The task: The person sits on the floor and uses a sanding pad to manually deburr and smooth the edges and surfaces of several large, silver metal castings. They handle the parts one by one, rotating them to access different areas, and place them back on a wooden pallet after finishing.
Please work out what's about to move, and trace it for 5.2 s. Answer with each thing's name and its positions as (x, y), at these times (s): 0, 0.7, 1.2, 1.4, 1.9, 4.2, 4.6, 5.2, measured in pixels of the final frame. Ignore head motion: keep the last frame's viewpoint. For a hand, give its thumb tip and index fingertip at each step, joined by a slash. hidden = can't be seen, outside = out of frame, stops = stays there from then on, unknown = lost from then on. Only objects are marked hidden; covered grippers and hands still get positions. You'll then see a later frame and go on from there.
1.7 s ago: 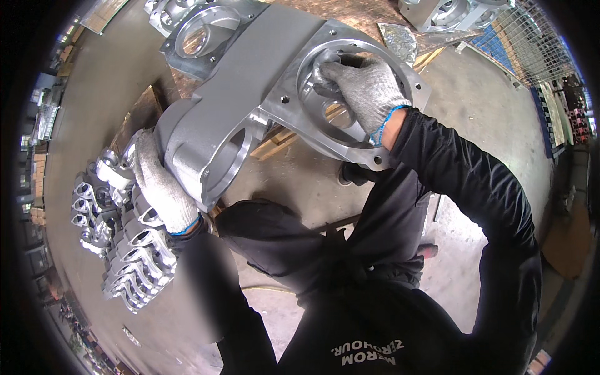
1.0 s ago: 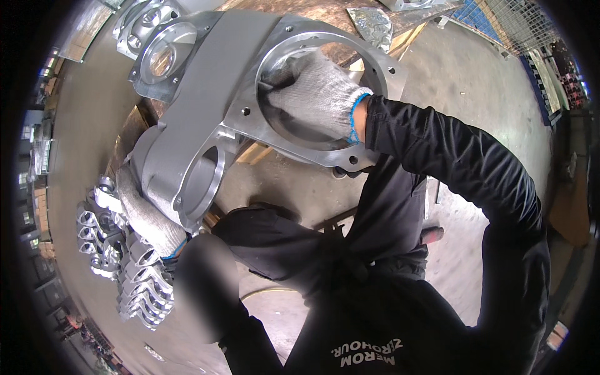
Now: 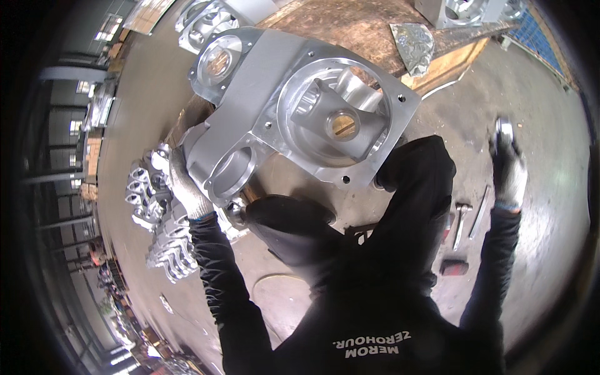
large silver metal casting: (281, 111) (281, 113) (276, 104) (268, 93) (276, 75) hidden hidden (295, 55)
left hand: (177, 153)/(183, 142) (211, 184)/(181, 164) (183, 152)/(166, 118) (169, 135)/(161, 98) (155, 95)/(155, 51) unknown
right hand: (496, 144)/(499, 130) (469, 206)/(466, 206) (470, 212)/(469, 213) (470, 216)/(468, 221) (465, 213)/(462, 215) (473, 219)/(473, 220) (469, 232)/(469, 238) (467, 237)/(470, 238)

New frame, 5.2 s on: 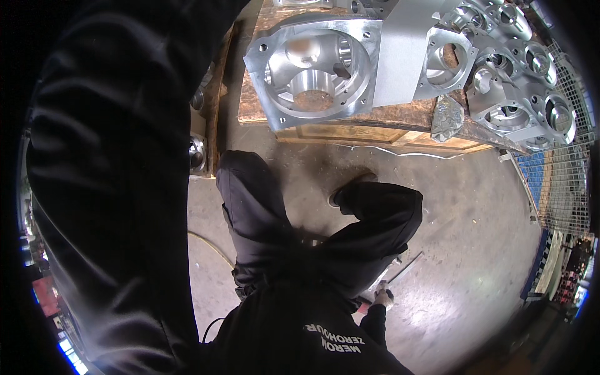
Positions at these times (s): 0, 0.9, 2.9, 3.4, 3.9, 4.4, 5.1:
large silver metal casting: (373, 58) (371, 58) hidden (367, 71) (353, 72) (351, 75) (356, 55)
right hand: (384, 284)/(386, 286) (387, 280)/(391, 283) (478, 220)/(485, 217) unknown

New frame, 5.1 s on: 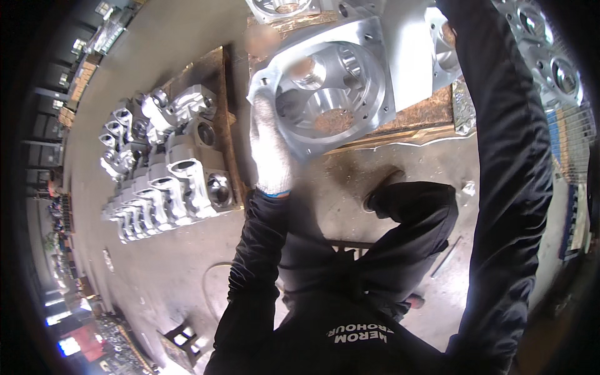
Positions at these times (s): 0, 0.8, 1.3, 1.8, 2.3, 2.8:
large silver metal casting: (370, 66) (347, 68) (345, 77) (333, 95) (387, 62) (362, 92)
left hand: (256, 97)/(274, 86) (235, 95)/(249, 86) (235, 95)/(238, 77) (229, 96)/(242, 84) (288, 159)/(265, 148) (307, 86)/(310, 76)

